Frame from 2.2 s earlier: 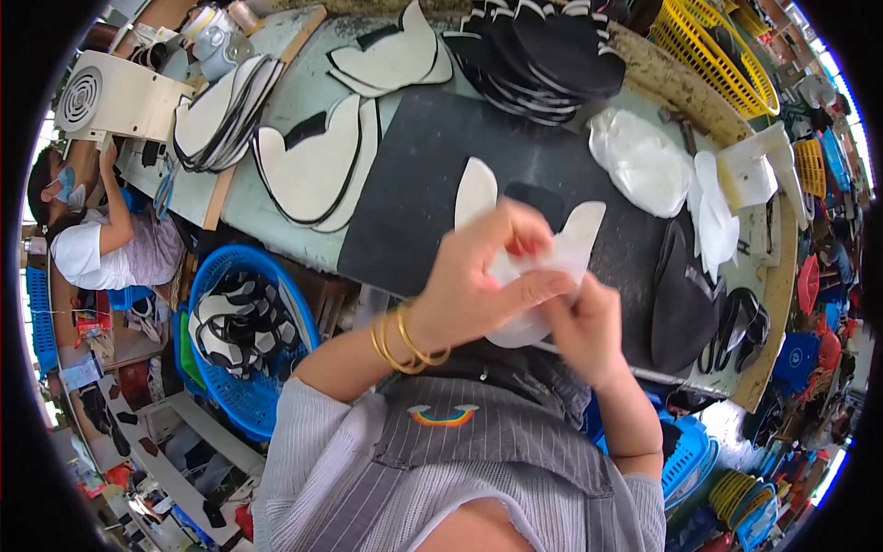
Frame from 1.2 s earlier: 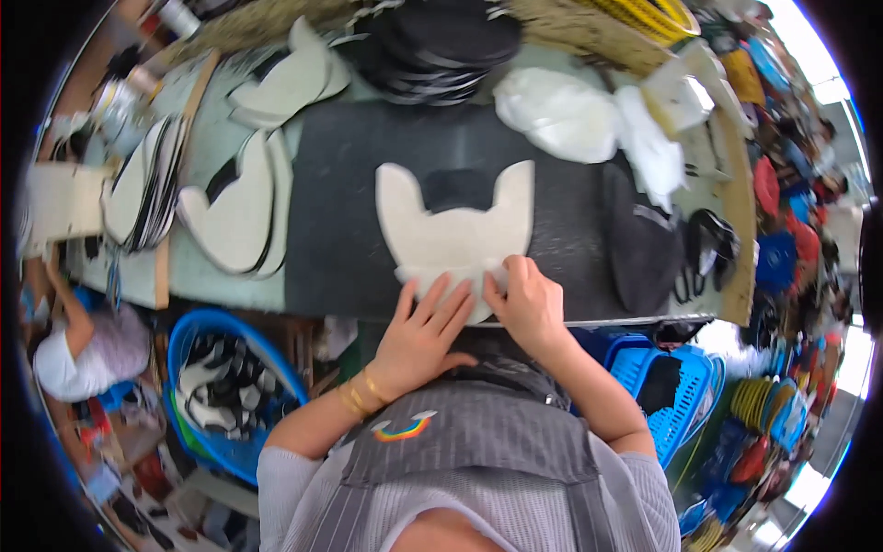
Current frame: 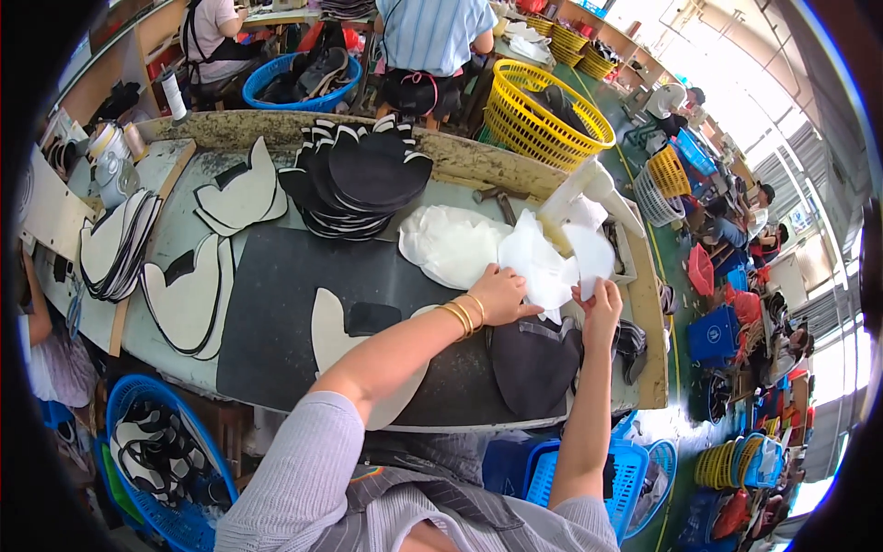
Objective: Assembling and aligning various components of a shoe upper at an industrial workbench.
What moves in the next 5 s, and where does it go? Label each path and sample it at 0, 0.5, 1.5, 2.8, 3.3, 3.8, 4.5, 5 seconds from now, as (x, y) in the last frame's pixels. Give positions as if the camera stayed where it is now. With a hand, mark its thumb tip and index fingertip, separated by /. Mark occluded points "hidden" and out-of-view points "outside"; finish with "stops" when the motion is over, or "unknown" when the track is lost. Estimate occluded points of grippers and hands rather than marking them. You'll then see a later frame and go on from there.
white half-moon toe stiffener: (590, 257) (373, 379) (370, 391) (358, 404) stops
black fabric shoe lining: (534, 362) (534, 362) (534, 362) (480, 343) (407, 331) (384, 339) (402, 420) (428, 427)
large clear backing film: hidden hidden hidden (492, 337) (414, 333) (372, 341) (502, 456) hidden
left hand: (536, 310)/(522, 290) (361, 362)/(361, 356) (371, 434)/(381, 404) (453, 346)/(464, 345) (386, 359)/(400, 349) (404, 376)/(403, 368) (391, 374)/(396, 382) (391, 476)/(368, 470)
right hand: (593, 281)/(587, 280) (425, 383)/(421, 362) (428, 393)/(431, 368) (481, 385)/(494, 366) (411, 376)/(402, 349) (423, 380)/(424, 376) (535, 461)/(536, 460) (480, 393)/(435, 385)

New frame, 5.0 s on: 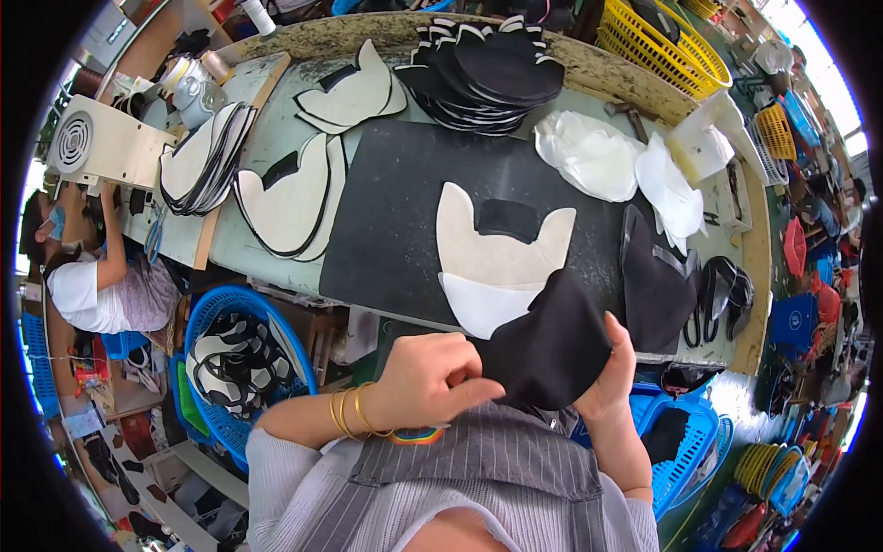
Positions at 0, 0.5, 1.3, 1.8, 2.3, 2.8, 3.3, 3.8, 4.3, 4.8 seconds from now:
black fabric shoe lining: (548, 348) (499, 280) (501, 271) (500, 278) (497, 276) (505, 274) (505, 272) (498, 277) (491, 277) (491, 277)
left hand: (507, 403)/(479, 395) (461, 242)/(461, 242) (519, 322)/(512, 262) (499, 353)/(506, 317) (450, 236)/(460, 209) (460, 292)/(470, 240) (454, 298)/(463, 270) (459, 250)/(461, 195) (447, 237)/(423, 191) (460, 237)/(434, 179)
right hand: (607, 315)/(563, 300) (545, 278)/(541, 265) (537, 258)/(544, 258) (566, 252)/(574, 243) (470, 307)/(460, 256) (497, 352)/(499, 323) (521, 325)/(521, 318) (446, 389)/(432, 324) (476, 208)/(479, 197) (458, 195)/(462, 192)

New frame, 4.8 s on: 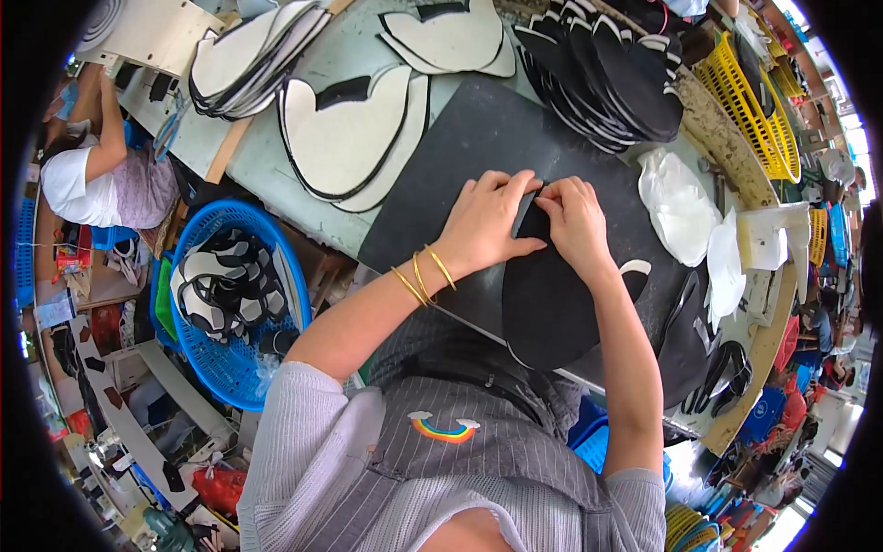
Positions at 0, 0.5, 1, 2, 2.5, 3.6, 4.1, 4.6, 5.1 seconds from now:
black fabric shoe lining: (555, 301) (552, 298) (636, 307) stops
cream shoe upper with black tongue: (341, 139) (341, 139) (342, 136) (591, 115) (560, 286) stops
thin translucent white toe sheet: hidden hidden hidden hidden (676, 216) (772, 279) (630, 271) (626, 293) (643, 325)
left hand: (536, 245)/(533, 175) (536, 228)/(534, 210) (358, 188)/(342, 169) (511, 278)/(536, 251) (646, 211)/(663, 201) (654, 226)/(664, 205) (627, 278)/(636, 279) (622, 319)/(627, 309) (640, 332)/(644, 321)
right hand: (547, 200)/(553, 199) (573, 243)/(574, 242) (504, 251)/(542, 206) (546, 179)/(543, 171) (662, 237)/(667, 229) (780, 286)/(772, 283) (638, 293)/(654, 275) (635, 317)/(639, 304) (672, 327)/(676, 316)

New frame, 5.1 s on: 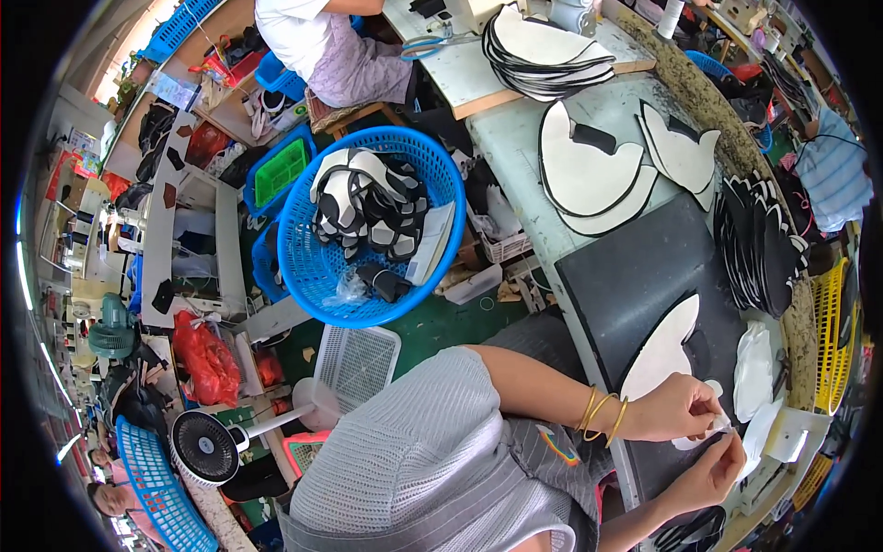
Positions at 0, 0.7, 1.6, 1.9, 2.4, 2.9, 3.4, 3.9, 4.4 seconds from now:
thin translucent white toe sheet: (712, 425) (703, 406) (645, 388) (659, 444) (669, 452) (652, 464) (684, 432) (645, 395) (646, 401)
small clear backing film: (720, 429) (705, 445) (621, 510) hidden hidden hidden hidden hidden hidden
left hand: (714, 423)/(716, 420) (691, 411)/(680, 405) (644, 384)/(634, 372) (656, 433)/(652, 433) (664, 441)/(650, 439) (651, 458)/(632, 457) (665, 424)/(675, 412) (636, 363)/(654, 341) (605, 445)/(643, 413)
right hand: (726, 437)/(731, 432) (713, 479)/(705, 479) (643, 520)/(643, 522) (622, 445)/(669, 438) (653, 467)/(684, 450) (662, 464)/(685, 440) (691, 431)/(693, 423) (643, 411)/(643, 411) (701, 461)/(703, 467)

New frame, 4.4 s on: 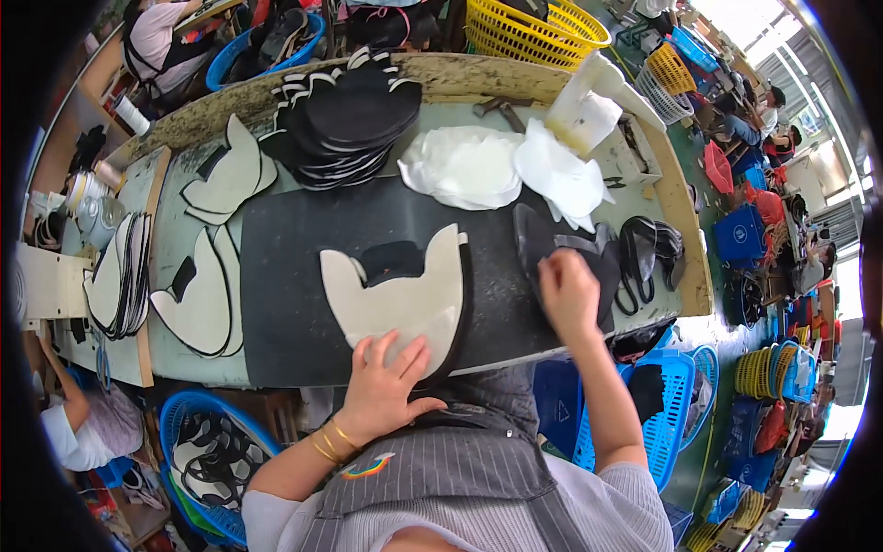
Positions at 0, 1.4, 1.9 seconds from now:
thin translucent white toe sheet: (404, 351) (418, 368) hidden
white half-moon toe stiffener: hidden (460, 309) (418, 349)
left hand: (442, 400)/(425, 348) (443, 324)/(440, 306) (381, 351)/(377, 336)
right hand: (540, 264)/(551, 261) (478, 270)/(473, 252) (452, 336)/(452, 311)

